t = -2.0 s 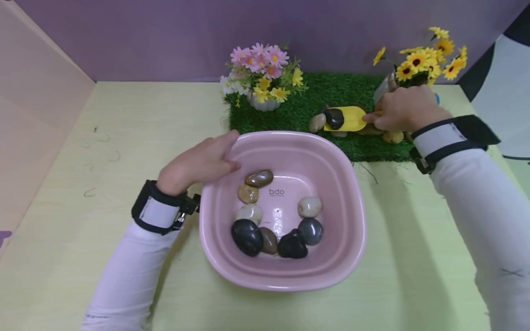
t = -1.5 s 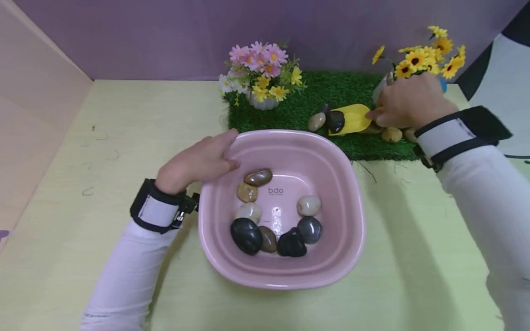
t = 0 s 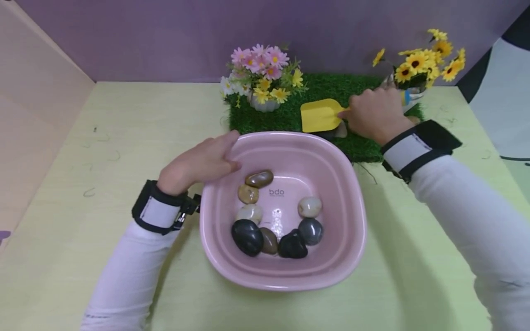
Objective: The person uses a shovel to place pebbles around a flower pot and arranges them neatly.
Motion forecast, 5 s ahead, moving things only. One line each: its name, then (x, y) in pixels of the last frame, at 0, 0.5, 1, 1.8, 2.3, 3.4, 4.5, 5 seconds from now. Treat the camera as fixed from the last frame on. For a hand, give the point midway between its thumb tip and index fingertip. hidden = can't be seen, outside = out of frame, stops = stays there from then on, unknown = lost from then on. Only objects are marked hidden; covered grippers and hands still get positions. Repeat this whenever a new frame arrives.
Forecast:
yellow toy shovel: (326, 115) (344, 98) (349, 75) (301, 132) (262, 178) (253, 199) (265, 216) (284, 218)
large cream-white pebble: (249, 214) (249, 214) (249, 214) (249, 214) (249, 214) (249, 218) (252, 226) (268, 221)
smooth brown pebble: (268, 241) (268, 241) (268, 241) (268, 241) (268, 241) (268, 241) (272, 246) (276, 249)
large oval black pebble: (247, 237) (247, 237) (247, 237) (247, 237) (247, 237) (247, 237) (252, 248) (250, 244)
right hand: (352, 118) (372, 104) (384, 80) (330, 111) (280, 149) (259, 179) (263, 196) (276, 209)

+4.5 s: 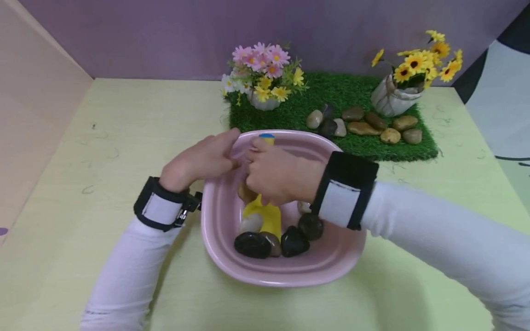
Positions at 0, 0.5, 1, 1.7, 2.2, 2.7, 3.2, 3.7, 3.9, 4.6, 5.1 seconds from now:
yellow toy shovel: (265, 213) (284, 216) (302, 212) (281, 225) (289, 218) (288, 216) (283, 217) (280, 215) (280, 215) (281, 212) (304, 156)
large cream-white pebble: (252, 223) (268, 219) (290, 217) (287, 245) (296, 247) (292, 238) (286, 231) (283, 228) (283, 231) (283, 224) (310, 165)
smooth brown pebble: (272, 244) (276, 246) (288, 245) (271, 253) (274, 242) (274, 249) (270, 254) (266, 250) (264, 253) (260, 242) (283, 176)
large oval black pebble: (253, 245) (251, 241) (260, 242) (250, 232) stops
right hand: (264, 194) (276, 206) (305, 201) (291, 196) (296, 203) (294, 207) (294, 208) (296, 207) (294, 212) (303, 207) (331, 155)

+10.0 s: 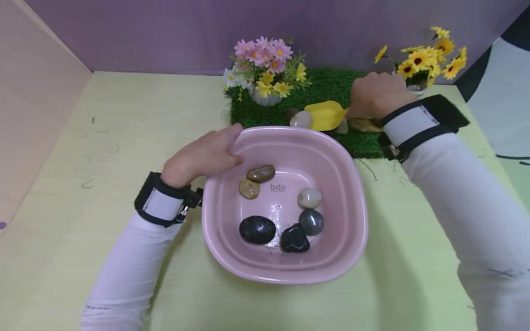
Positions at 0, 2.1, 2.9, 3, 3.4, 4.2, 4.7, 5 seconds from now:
yellow toy shovel: (328, 115) (292, 168) (296, 206) (297, 211) (298, 216) (314, 191) (320, 198) (309, 205)
angular black pebble: (294, 239) (294, 239) (291, 240) (291, 240) (286, 245) (296, 238) (287, 239) (279, 239)
round gray pebble: (311, 222) (311, 222) (311, 222) (311, 222) (311, 222) (311, 222) (305, 225) (289, 216)
right hand: (360, 114) (314, 140) (310, 175) (310, 183) (312, 196) (334, 158) (337, 172) (330, 185)

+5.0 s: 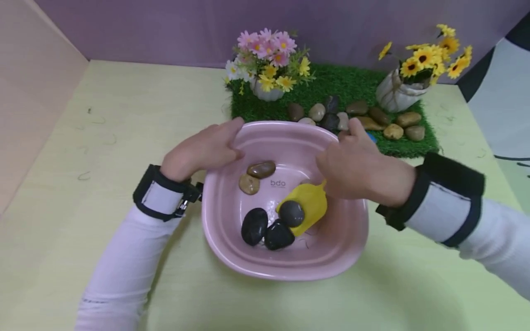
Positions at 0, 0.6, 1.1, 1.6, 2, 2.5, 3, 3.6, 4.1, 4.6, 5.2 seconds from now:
yellow toy shovel: (310, 202) (290, 211) (291, 213) (287, 212) (288, 212) (283, 208) (304, 207) (301, 218) (310, 211) (326, 161) (342, 105)
angular black pebble: (279, 235) (273, 239) (268, 241) (259, 241) (256, 228) (255, 222) (297, 223) (289, 242) (298, 232) (311, 176) (323, 113)
round gray pebble: (291, 213) (297, 239) (295, 237) (289, 238) (283, 211) (282, 206) (309, 198) (300, 214) (311, 204) (330, 154) (346, 101)
right hand: (332, 182) (308, 193) (302, 198) (302, 199) (304, 194) (302, 191) (322, 187) (314, 196) (329, 188) (353, 141) (372, 93)

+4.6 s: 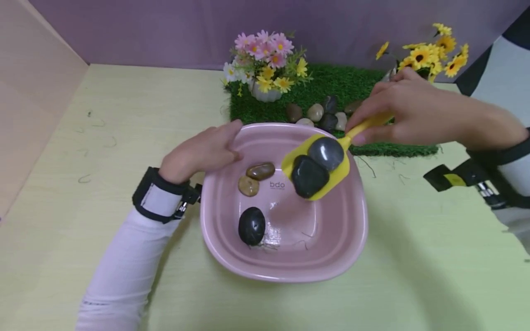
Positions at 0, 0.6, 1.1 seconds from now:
yellow toy shovel: (324, 161) (339, 105) (361, 90)
angular black pebble: (309, 176) (321, 113) (339, 94)
round gray pebble: (326, 154) (342, 100) (362, 87)
right hand: (350, 140) (369, 93) (390, 76)

